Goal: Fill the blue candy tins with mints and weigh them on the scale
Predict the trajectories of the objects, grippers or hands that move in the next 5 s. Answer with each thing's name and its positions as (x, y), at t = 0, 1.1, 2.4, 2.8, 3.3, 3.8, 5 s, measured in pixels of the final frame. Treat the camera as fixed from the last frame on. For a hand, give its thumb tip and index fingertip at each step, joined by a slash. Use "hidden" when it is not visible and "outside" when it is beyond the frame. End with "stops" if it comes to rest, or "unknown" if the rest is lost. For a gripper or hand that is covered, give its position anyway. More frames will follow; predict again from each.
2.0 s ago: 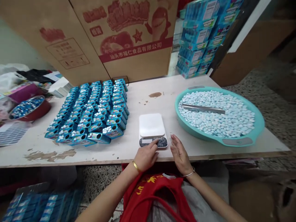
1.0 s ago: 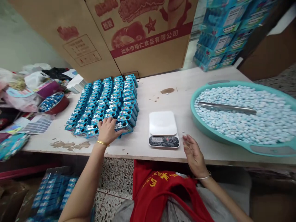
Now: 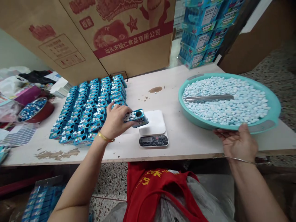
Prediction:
blue candy tin: (136, 118) (149, 116) stops
teal basin of mints: (228, 103) (221, 100) stops
left hand: (135, 121)/(132, 115) (134, 133)/(135, 131) (142, 118)/(144, 115) (142, 119)/(146, 117) (142, 119)/(145, 117) (146, 126)/(149, 125) (151, 123)/(155, 116)
right hand: (242, 123)/(229, 124) (180, 134)/(177, 138) (145, 123)/(142, 127) (146, 124)/(140, 122) (146, 124)/(140, 122) (147, 122)/(145, 121) (158, 126)/(153, 128)

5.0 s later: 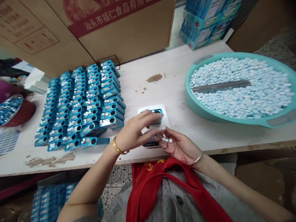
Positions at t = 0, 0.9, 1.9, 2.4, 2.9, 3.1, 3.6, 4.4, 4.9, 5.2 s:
blue candy tin: (154, 116) (154, 116) (136, 64) (133, 60) stops
blue candy tin: (111, 123) (111, 123) (111, 123) (111, 123) (111, 123) (109, 118) (152, 112) (152, 115) stops
handful of white mints: (167, 139) (179, 142) hidden hidden hidden hidden (175, 112) (191, 144) (188, 138) (186, 134)
left hand: (159, 130)/(163, 119) (148, 130)/(145, 112) (137, 64)/(135, 58) (132, 60)/(131, 48) (112, 125)/(111, 122) (107, 125)/(110, 126) (154, 111)/(152, 113) (128, 125)/(127, 119) (136, 123)/(138, 115) (148, 124)/(149, 112)
right hand: (164, 128)/(158, 131) (175, 135)/(170, 135) unknown

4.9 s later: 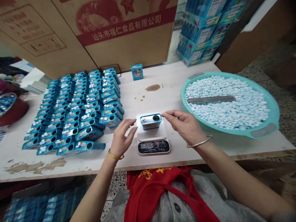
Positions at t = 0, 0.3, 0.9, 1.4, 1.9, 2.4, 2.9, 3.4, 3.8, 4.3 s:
blue candy tin: (151, 121) (151, 121) (140, 79) (137, 71) (138, 75) stops
blue candy tin: (110, 121) (110, 121) hidden hidden (110, 122) (154, 119) stops
handful of white mints: (184, 145) (183, 142) (180, 135) (180, 136) (182, 140) (182, 139) (183, 136) hidden hidden hidden
left hand: (137, 128)/(139, 121) (148, 129)/(149, 118) (141, 81)/(141, 75) (137, 76)/(137, 71) (112, 125)/(113, 126) (156, 121)/(154, 120) (129, 116)/(127, 112) (131, 124)/(131, 119) (135, 127)/(136, 123) (131, 128)/(132, 126)
right hand: (164, 114)/(163, 117) (164, 110)/(161, 115) (175, 125)/(174, 134) (174, 127)/(175, 136) (175, 130)/(175, 138) (176, 129)/(175, 134) (179, 128)/(176, 131) (173, 119)/(172, 122) (154, 118)/(154, 118) (149, 115)/(149, 113)

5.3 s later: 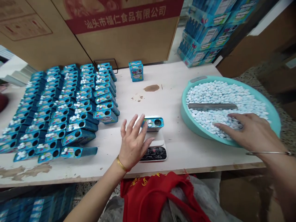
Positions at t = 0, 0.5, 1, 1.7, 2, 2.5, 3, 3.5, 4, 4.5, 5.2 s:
blue candy tin: (153, 125) (153, 125) (152, 127) (149, 128) (149, 128) (149, 128) (159, 133) (147, 118) (132, 75) (134, 73) (136, 76)
blue candy tin: (105, 116) (105, 116) (105, 116) (105, 116) (105, 116) (105, 116) (105, 116) (105, 116) (105, 116) (105, 116) (142, 123)
left hand: (153, 137)/(151, 124) (157, 133)/(157, 119) (152, 132)/(150, 122) (134, 136)/(131, 124) (124, 138)/(124, 131) (127, 138)/(127, 131) (151, 135)/(156, 126) (144, 120)/(143, 111) (135, 79)/(130, 71) (136, 81)/(132, 69) (142, 126)/(140, 127)
right hand: (218, 123)/(227, 116) (217, 121)/(214, 117) (179, 116)/(176, 114) (159, 118)/(156, 113) (178, 125)/(177, 123) (169, 121)/(167, 119) (169, 130)/(165, 132) (167, 127)/(161, 127) unknown

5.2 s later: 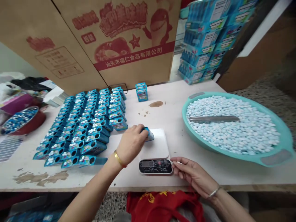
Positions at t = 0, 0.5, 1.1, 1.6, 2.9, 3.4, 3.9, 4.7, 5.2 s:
blue candy tin: (147, 134) (152, 138) (152, 138) (152, 138) (152, 138) (152, 138) (152, 138) (151, 138) (142, 101)
left hand: (147, 137)/(145, 138) (140, 136)/(137, 134) (134, 149)/(134, 148) (134, 147)/(134, 147) (133, 150)/(134, 150) (133, 151)/(134, 151) (133, 152)/(133, 152) (153, 149)/(147, 129) (141, 103)/(141, 98)
right hand: (174, 162)/(170, 161) (181, 163)/(178, 161) (164, 145)/(163, 142) (155, 137)/(150, 134) (157, 135)/(155, 136) (157, 137)/(155, 138) (185, 137)/(184, 138) (157, 131)/(155, 131) (178, 139)/(174, 141)

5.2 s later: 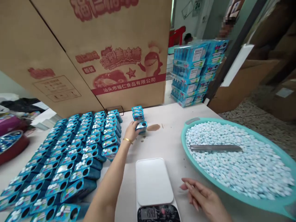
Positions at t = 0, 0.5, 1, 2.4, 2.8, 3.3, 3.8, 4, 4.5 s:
blue candy tin: (111, 152) (114, 143) (148, 172) (157, 177) (157, 177) (157, 177) (152, 157) (144, 136) (141, 125)
left hand: (140, 129)/(140, 124) (126, 147)/(124, 142) (148, 176)/(145, 176) (136, 189)/(135, 185) (148, 188)/(146, 176) (156, 189)/(157, 175) (152, 163)/(152, 152) (145, 140)/(144, 132) (141, 127)/(141, 120)
right hand: (187, 182)/(182, 181) (184, 191)/(180, 189) (232, 170)/(225, 164) (227, 156)/(225, 151) (176, 173)/(175, 167) (167, 172)/(166, 167) (183, 187)/(181, 183) (181, 187)/(179, 184) (177, 183)/(176, 182)

